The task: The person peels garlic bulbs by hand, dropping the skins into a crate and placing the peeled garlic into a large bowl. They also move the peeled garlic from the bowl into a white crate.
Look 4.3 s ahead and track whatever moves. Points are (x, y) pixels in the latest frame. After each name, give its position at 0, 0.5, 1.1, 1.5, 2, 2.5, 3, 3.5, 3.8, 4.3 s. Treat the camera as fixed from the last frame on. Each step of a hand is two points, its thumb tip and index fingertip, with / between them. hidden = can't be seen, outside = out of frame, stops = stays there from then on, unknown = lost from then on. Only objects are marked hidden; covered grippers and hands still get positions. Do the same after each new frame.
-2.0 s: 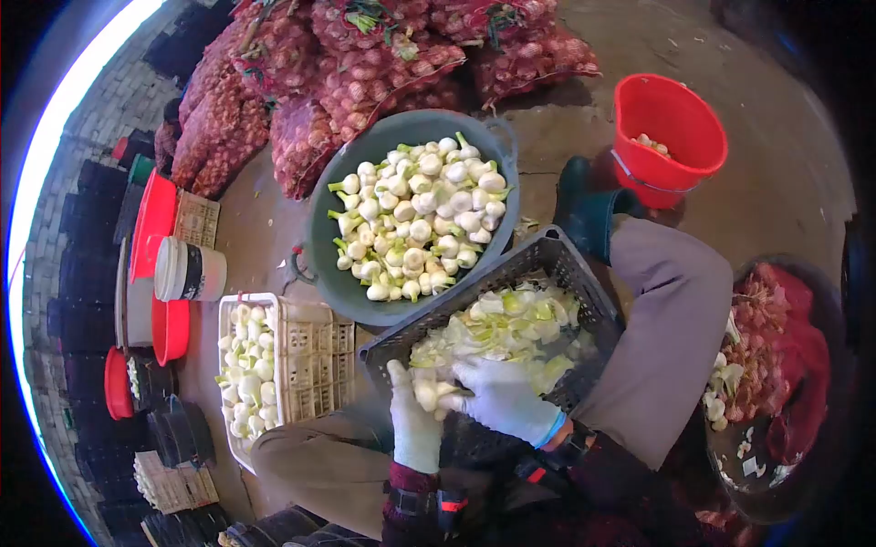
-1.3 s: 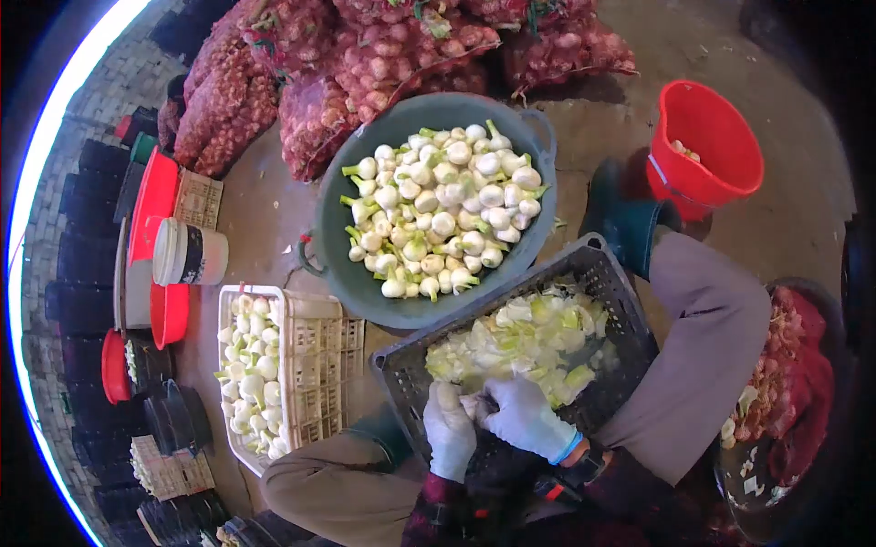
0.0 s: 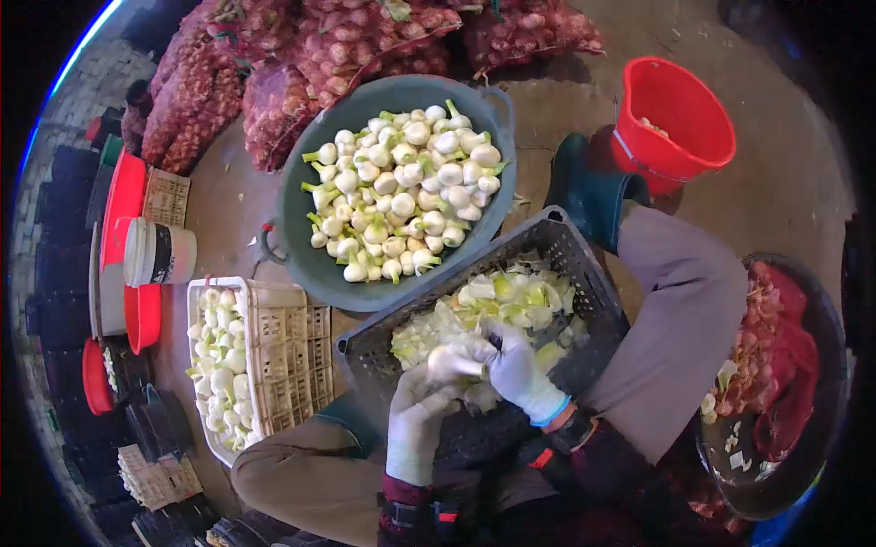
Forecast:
white garlic bulb: (443, 362) (442, 360) (465, 328) (507, 300) hidden hidden hidden hidden hidden hidden
white garlic bulb: hidden hidden hidden hidden hidden hidden (350, 284) (415, 391) (421, 389) (436, 389)
left hand: (441, 390)/(441, 360) (454, 371)/(454, 348) (464, 347)/(466, 331) (505, 313)/(510, 305) (409, 142)/(401, 143) (334, 224)/(330, 212) (333, 271)/(350, 263) (392, 384)/(413, 367) (397, 384)/(419, 368) (425, 387)/(430, 362)
right hand: (466, 346)/(470, 349) (450, 361)/(459, 357) (489, 341)/(492, 321) (519, 301)/(521, 307) (485, 332)/(491, 337) (462, 331)/(470, 325) (443, 341)/(438, 303) (449, 404)/(431, 365) (449, 394)/(437, 370) (453, 387)/(456, 379)

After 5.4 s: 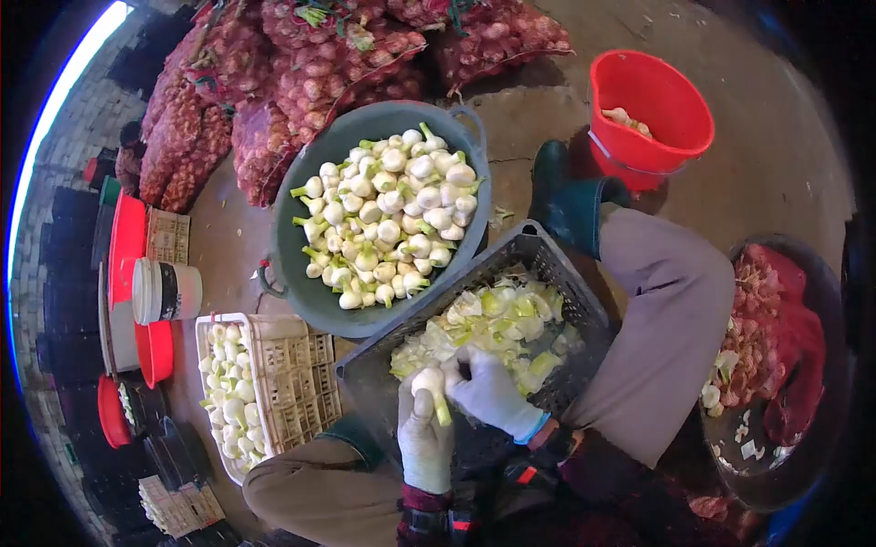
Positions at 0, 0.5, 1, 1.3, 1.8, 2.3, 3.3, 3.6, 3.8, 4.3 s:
white garlic bulb: (428, 383) (412, 384) (417, 399) (436, 352) (618, 69) hidden hidden hidden hidden hidden
left hand: (422, 394)/(424, 371) (415, 394)/(423, 376) (419, 423)/(402, 387) (443, 366)/(445, 348) (451, 252)/(450, 240) (348, 257)/(338, 241) (419, 386)/(418, 395) (419, 387)/(425, 394) (426, 389)/(430, 383) (403, 397)/(410, 375)
right hand: (444, 372)/(453, 371) (462, 352)/(461, 336) (458, 368)/(452, 365) (481, 340)/(481, 344) (485, 342)/(486, 342) (463, 343)/(458, 336) (443, 409)/(438, 387) (448, 400)/(446, 369) (441, 391)/(446, 386) (455, 363)/(466, 357)

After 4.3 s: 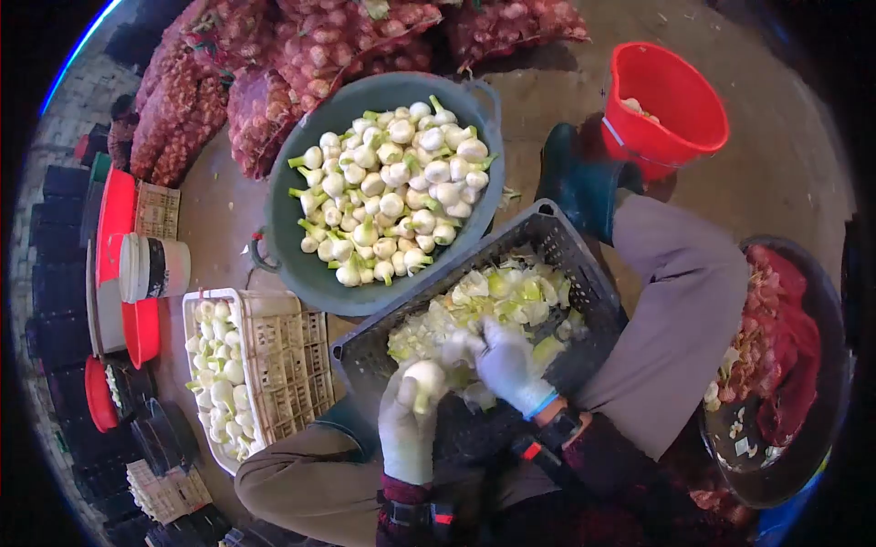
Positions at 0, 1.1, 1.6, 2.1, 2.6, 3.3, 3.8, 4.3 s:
white garlic bulb: (424, 380) (444, 349) (425, 364) (432, 347) (438, 367) hidden hidden hidden
white garlic bulb: hidden hidden hidden hidden hidden hidden (329, 258) (407, 381)
left hand: (413, 382)/(417, 357) (447, 358)/(446, 344) (423, 385)/(433, 364) (435, 370)/(445, 357) (435, 392)/(450, 375) (248, 305)/(258, 291) (329, 261)/(328, 241) (380, 381)/(395, 366)
right hand: (464, 345)/(474, 339) (463, 353)/(472, 342) (455, 376)/(462, 352) (460, 357)/(471, 346) (498, 311)/(506, 313) (475, 329)/(487, 341) (460, 337)/(467, 337) (439, 396)/(431, 367)

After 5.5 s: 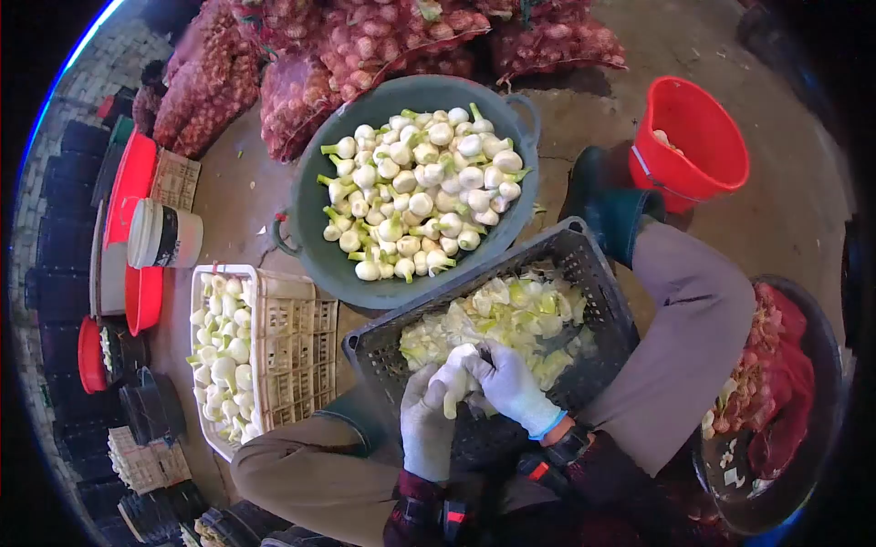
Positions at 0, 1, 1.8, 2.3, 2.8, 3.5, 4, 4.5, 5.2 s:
white garlic bulb: (450, 380) (441, 359) hidden hidden hidden hidden hidden hidden hidden
white garlic bulb: hidden hidden hidden hidden hidden (415, 335) (442, 396) (452, 375) (431, 383)
left hand: (438, 386)/(442, 364) (437, 377)/(450, 365) (172, 412)/(170, 404) (407, 255)/(423, 239) (409, 252)/(414, 246) (395, 301)/(416, 324) (426, 368)/(436, 381) (439, 388)/(426, 358) (431, 401)/(435, 381)
right hand: (468, 359)/(467, 354) (476, 349)/(482, 352) (486, 342)/(492, 339) (480, 333)/(487, 333) (487, 340)/(491, 338) (454, 362)/(451, 330) (466, 394)/(459, 376) (477, 358)/(470, 362) (461, 393)/(478, 375)

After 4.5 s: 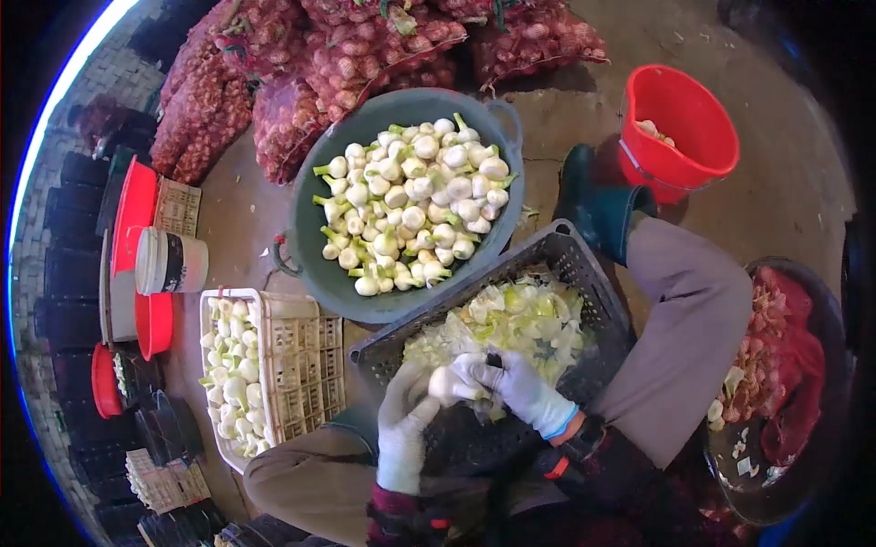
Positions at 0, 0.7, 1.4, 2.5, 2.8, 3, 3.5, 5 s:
white garlic bulb: (446, 384) (426, 393) (433, 394) hidden hidden hidden hidden hidden
white garlic bulb: hidden hidden hidden hidden (365, 272) (353, 276) (416, 401) (430, 405)
left hand: (432, 398)/(420, 369) (426, 410)/(431, 390) (427, 408)/(440, 393) (352, 285)/(364, 270) (370, 274)/(374, 266) (332, 262)/(355, 261) (386, 398)/(408, 379) (427, 419)/(415, 399)
right hand: (470, 367)/(465, 370) (454, 401)/(472, 382) (492, 329)/(497, 331) (483, 346)/(491, 342) (479, 331)/(483, 328) (461, 349)/(463, 341) (440, 416)/(435, 389) (450, 408)/(451, 399)

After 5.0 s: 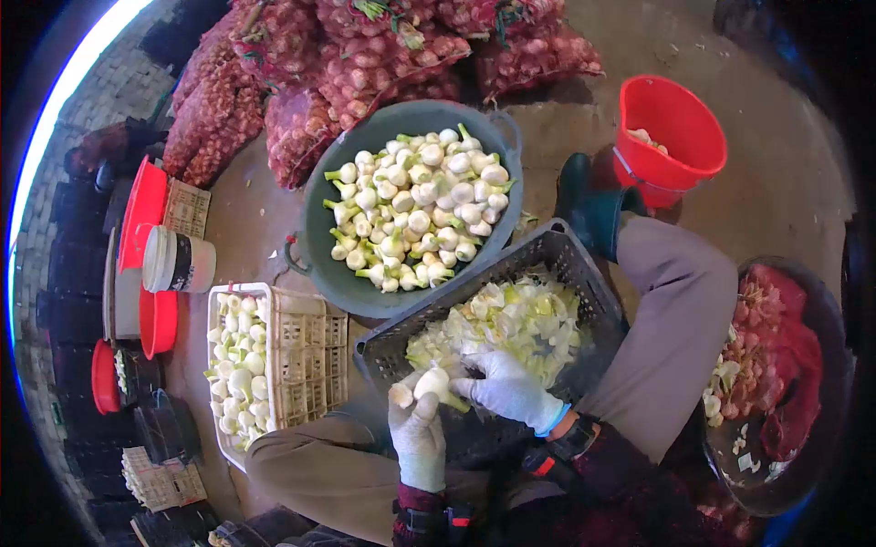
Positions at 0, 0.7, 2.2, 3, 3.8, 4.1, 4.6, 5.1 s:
white garlic bulb: (433, 386) (448, 346) hidden hidden hidden hidden hidden hidden
white garlic bulb: hidden hidden hidden (457, 336) (435, 389) (443, 389) (426, 379) (440, 382)
left hand: (429, 397)/(418, 380) (440, 358)/(441, 351) (270, 286)/(271, 267) (449, 354)/(445, 335) (413, 391)/(436, 378) (437, 386)/(434, 366) (419, 390)/(427, 364) (447, 390)/(430, 376)
right hand: (451, 389)/(452, 382) (469, 358)/(475, 356) (463, 335)/(470, 337) (467, 328)/(464, 321) (464, 381)/(459, 370) (464, 386)/(462, 374) (475, 368)/(480, 362) (460, 376)/(454, 359)

